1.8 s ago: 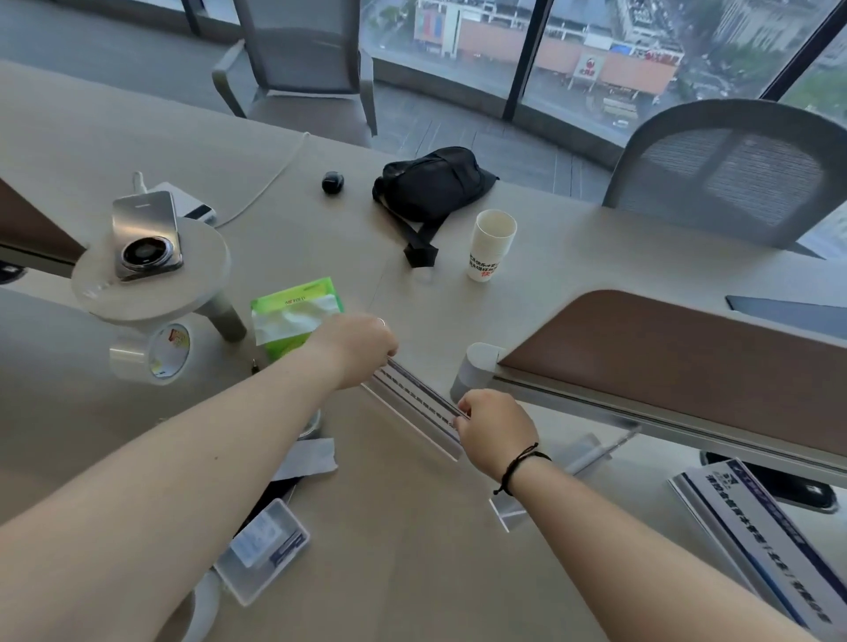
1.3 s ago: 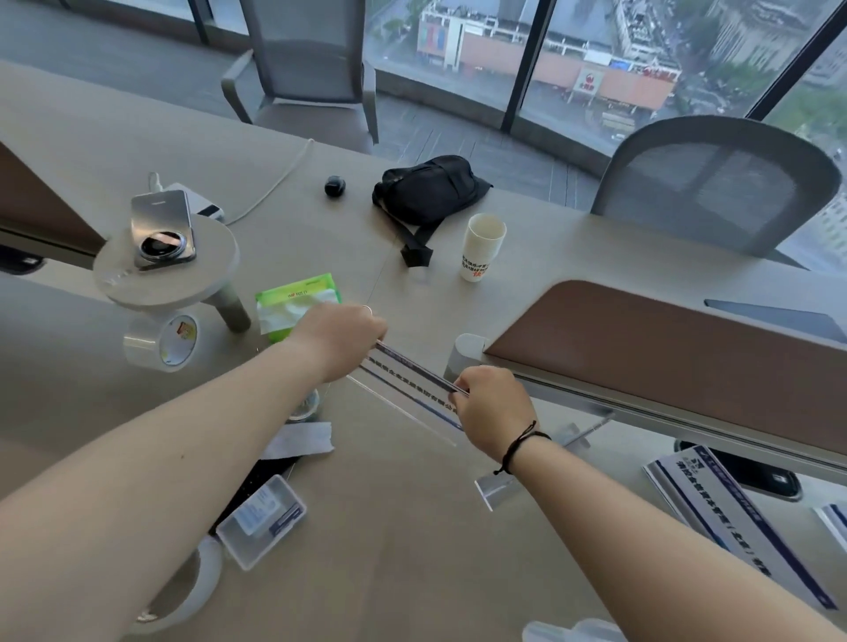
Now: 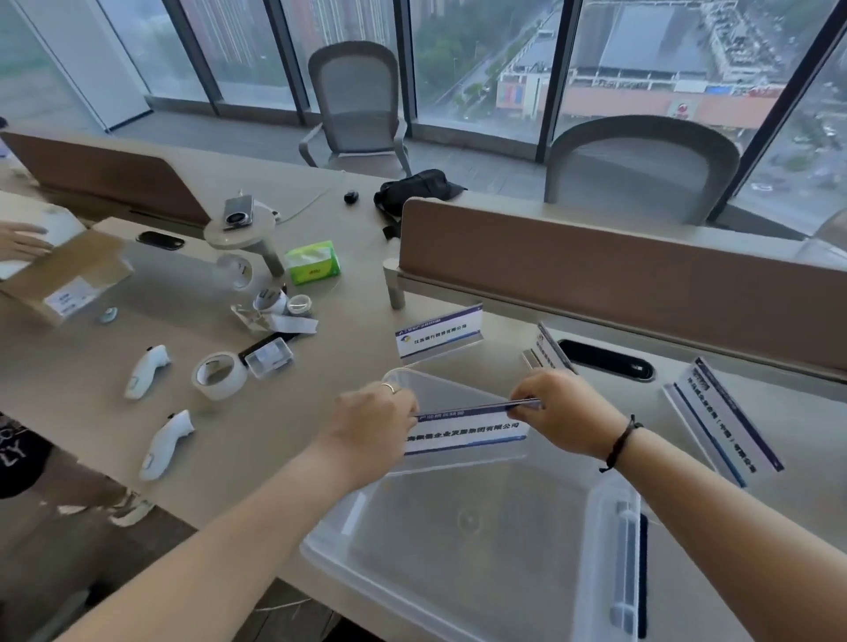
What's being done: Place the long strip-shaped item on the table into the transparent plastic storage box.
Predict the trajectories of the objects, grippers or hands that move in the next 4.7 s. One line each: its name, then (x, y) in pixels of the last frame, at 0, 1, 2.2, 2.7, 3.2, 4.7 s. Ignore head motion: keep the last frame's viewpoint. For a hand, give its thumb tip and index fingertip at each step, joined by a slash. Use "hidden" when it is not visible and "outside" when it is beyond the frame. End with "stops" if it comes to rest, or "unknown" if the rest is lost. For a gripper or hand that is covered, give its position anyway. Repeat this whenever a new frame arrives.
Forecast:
acrylic nameplate with purple stripes: (463, 432) (390, 466) (390, 459) stops
acrylic nameplate with purple stripes: (439, 334) (439, 334) (439, 334) (442, 339) (445, 356) (468, 408)
left hand: (411, 415)/(411, 415) (352, 505)/(367, 501) (398, 383)/(397, 383) (397, 322)/(399, 324) (402, 330)/(401, 336) (410, 373)/(410, 377)
right hand: (506, 408)/(508, 411) (423, 424)/(413, 430) (425, 383)/(423, 382) (459, 328)/(455, 321) (469, 322)/(458, 316) (508, 383)/(505, 378)

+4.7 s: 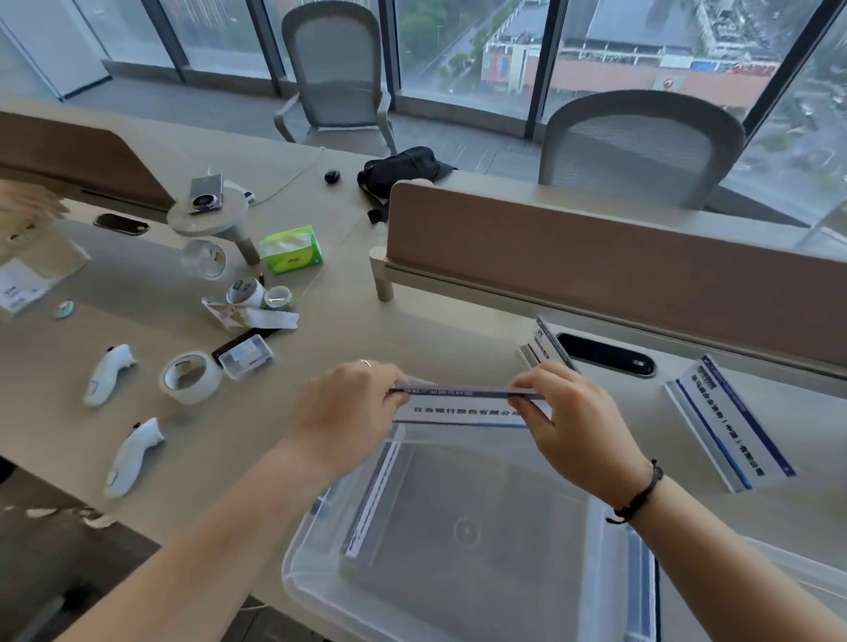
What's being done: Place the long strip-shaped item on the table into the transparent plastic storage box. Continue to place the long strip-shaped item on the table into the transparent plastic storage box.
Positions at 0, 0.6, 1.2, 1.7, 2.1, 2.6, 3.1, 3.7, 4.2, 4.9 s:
acrylic nameplate with purple stripes: (463, 408) (449, 502) (418, 510) (407, 505) (406, 499) (411, 481) (404, 487) stops
acrylic nameplate with purple stripes: (549, 352) (549, 352) (549, 352) (549, 352) (549, 352) (549, 352) (549, 352) (558, 382) (558, 395) (560, 363)
left hand: (405, 388)/(404, 392) (407, 521)/(399, 532) (380, 545)/(373, 559) (373, 539)/(367, 552) (389, 531)/(371, 545) (413, 507)/(401, 514) (485, 420)/(474, 425) (536, 326)/(545, 321) (527, 335)/(534, 340) (533, 326)/(523, 328)
right hand: (515, 398)/(512, 391) (480, 464)/(474, 463) (433, 460)/(424, 468) (422, 458)/(409, 470) (425, 460)/(408, 469) (434, 460)/(423, 464) (515, 426)/(510, 423) (593, 376)/(601, 377) (621, 402)/(616, 404) (626, 357)/(628, 366)

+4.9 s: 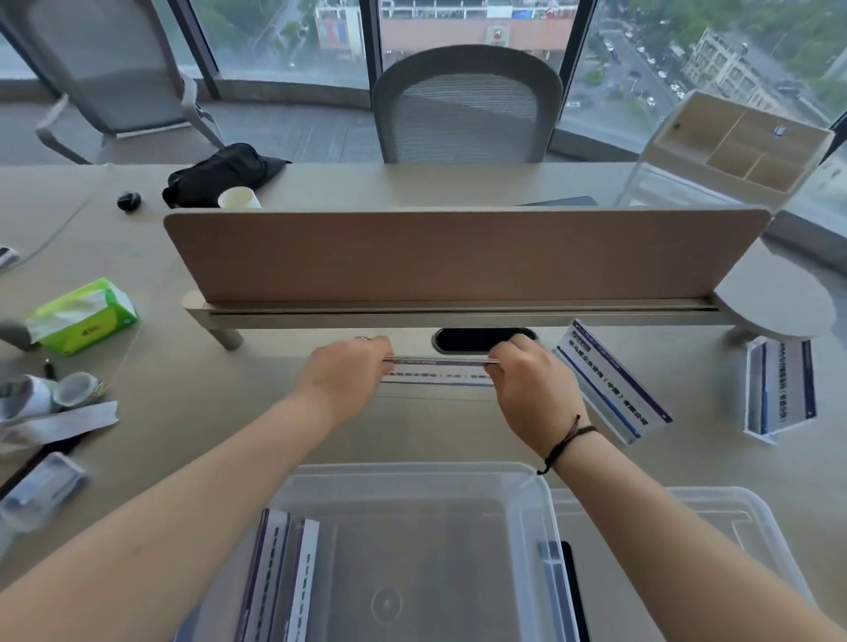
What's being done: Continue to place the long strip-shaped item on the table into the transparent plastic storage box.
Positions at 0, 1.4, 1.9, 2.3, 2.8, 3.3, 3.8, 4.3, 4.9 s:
acrylic nameplate with purple stripes: (441, 375) (374, 602) (350, 609) (334, 611) (329, 621) (324, 640) outside stops
left hand: (392, 354)/(383, 358) outside outside outside outside outside (362, 553)/(354, 544) (489, 438)/(483, 446) (601, 340)/(602, 335)
right hand: (497, 364)/(501, 373) (380, 530)/(378, 525) (354, 538)/(352, 532) (343, 538)/(342, 536) (339, 547)/(339, 541) (344, 565)/(318, 518) (385, 544)/(379, 483) (523, 480)/(535, 425) (670, 392)/(674, 373)

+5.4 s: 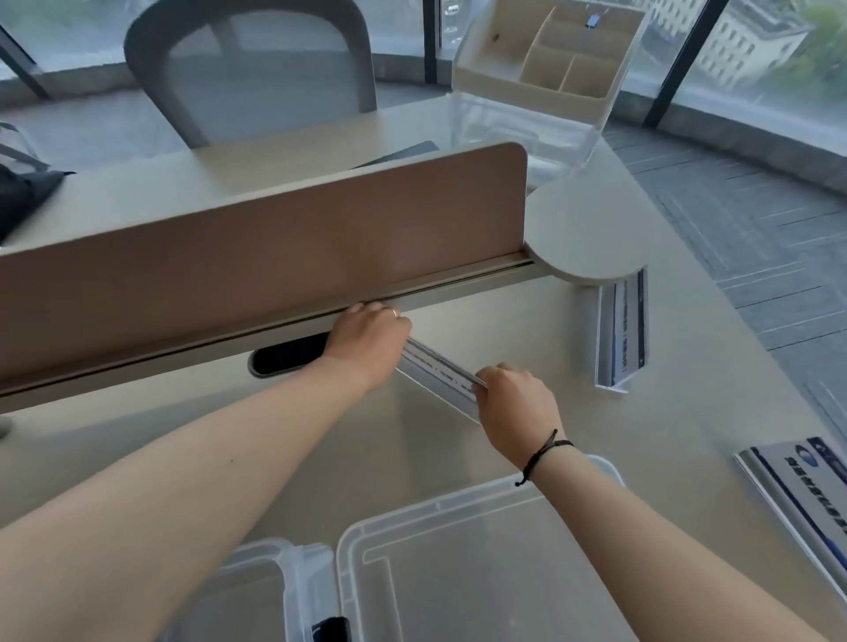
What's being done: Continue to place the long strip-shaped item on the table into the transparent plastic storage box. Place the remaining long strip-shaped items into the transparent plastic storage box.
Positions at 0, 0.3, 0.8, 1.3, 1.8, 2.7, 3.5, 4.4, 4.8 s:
acrylic nameplate with purple stripes: (439, 377) (438, 376) (397, 367) (82, 480) outside outside outside outside outside
left hand: (384, 337)/(394, 335) (385, 351)/(383, 355) (325, 342)/(317, 351) outside outside outside outside outside outside
right hand: (484, 381)/(485, 392) (505, 381)/(500, 389) (456, 356)/(461, 365) (117, 444)/(127, 440) outside outside outside outside outside

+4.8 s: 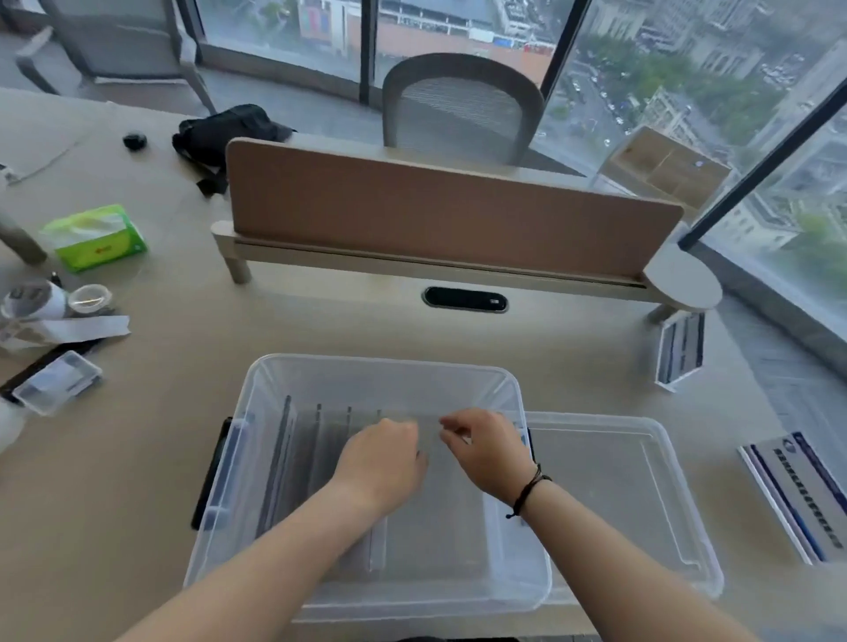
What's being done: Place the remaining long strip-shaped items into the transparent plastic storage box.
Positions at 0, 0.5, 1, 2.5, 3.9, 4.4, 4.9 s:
acrylic nameplate with purple stripes: (798, 496) (798, 496) (798, 496) (784, 453) (400, 428) (441, 461) (428, 482)
left hand: (422, 443)/(409, 447) (577, 421)/(562, 419) (813, 434)/(805, 440) (798, 416)/(786, 420) (354, 447)/(347, 450) (448, 506)/(433, 524) (433, 527)/(426, 537)
right hand: (444, 429)/(440, 419) (586, 421)/(576, 426) (838, 443)/(823, 442) outside (434, 401)/(442, 394) (448, 422)/(443, 407) (432, 438)/(424, 437)

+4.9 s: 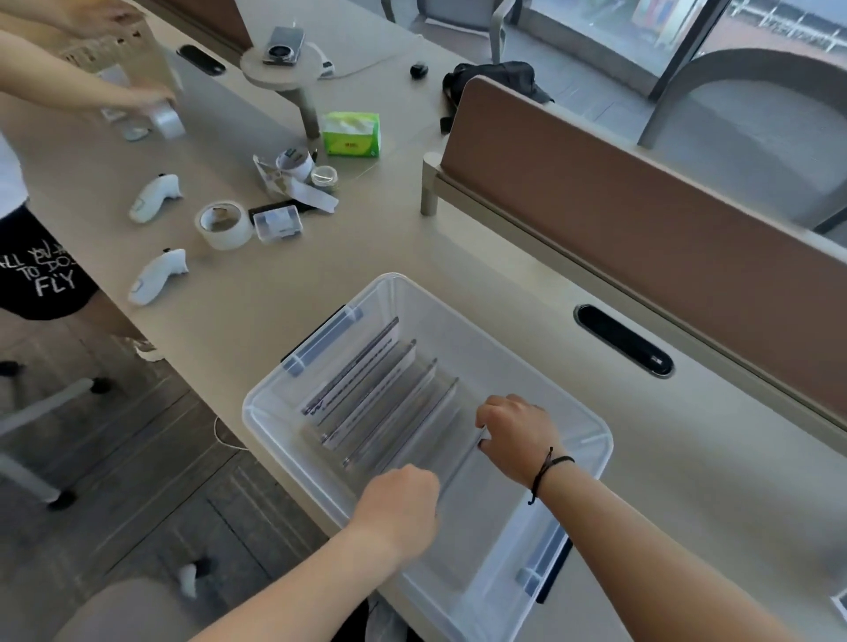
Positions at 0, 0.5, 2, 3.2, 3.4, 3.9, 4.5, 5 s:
acrylic nameplate with purple stripes: (459, 469) (446, 458) (462, 439) (462, 439) hidden hidden hidden hidden
acrylic nameplate with purple stripes: outside outside outside outside outside outside outside (825, 605)
left hand: (433, 504)/(422, 507) (403, 502)/(405, 501) (423, 470)/(418, 472) (716, 509)/(697, 504) outside outside outside outside
right hand: (485, 433)/(479, 427) (467, 427)/(461, 420) (473, 456)/(493, 444) (733, 503)/(726, 503) outside outside outside outside

